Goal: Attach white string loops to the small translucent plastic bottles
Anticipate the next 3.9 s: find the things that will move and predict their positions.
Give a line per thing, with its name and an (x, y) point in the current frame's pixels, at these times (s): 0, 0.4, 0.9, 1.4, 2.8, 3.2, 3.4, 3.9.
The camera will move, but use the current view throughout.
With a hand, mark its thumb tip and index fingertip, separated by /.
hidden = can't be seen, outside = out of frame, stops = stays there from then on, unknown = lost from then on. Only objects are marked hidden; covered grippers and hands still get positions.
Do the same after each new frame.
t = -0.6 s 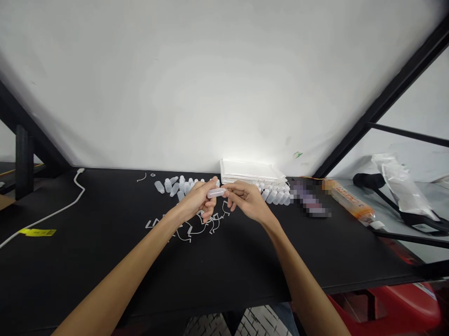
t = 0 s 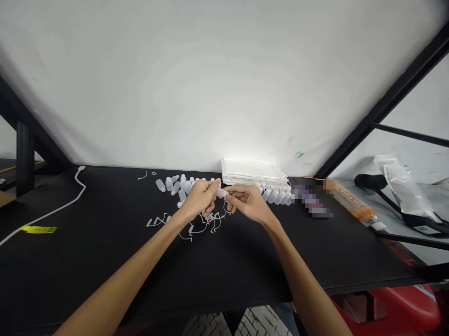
small translucent plastic bottle: (218, 192) (219, 194) (220, 192) (223, 191) (209, 179) (214, 185) stops
left hand: (223, 179)/(214, 197) (223, 180)/(218, 198) (222, 180)/(212, 199) (224, 187)/(226, 195) (219, 180)/(216, 174) (222, 186)/(220, 180) (222, 186)/(220, 180) (224, 189)/(223, 183)
right hand: (223, 197)/(218, 193) (223, 199)/(216, 194) (225, 195)/(219, 191) (228, 191)/(224, 188) (207, 203)/(202, 204) (208, 202)/(204, 202) (211, 202)/(206, 202) (236, 180)/(233, 182)

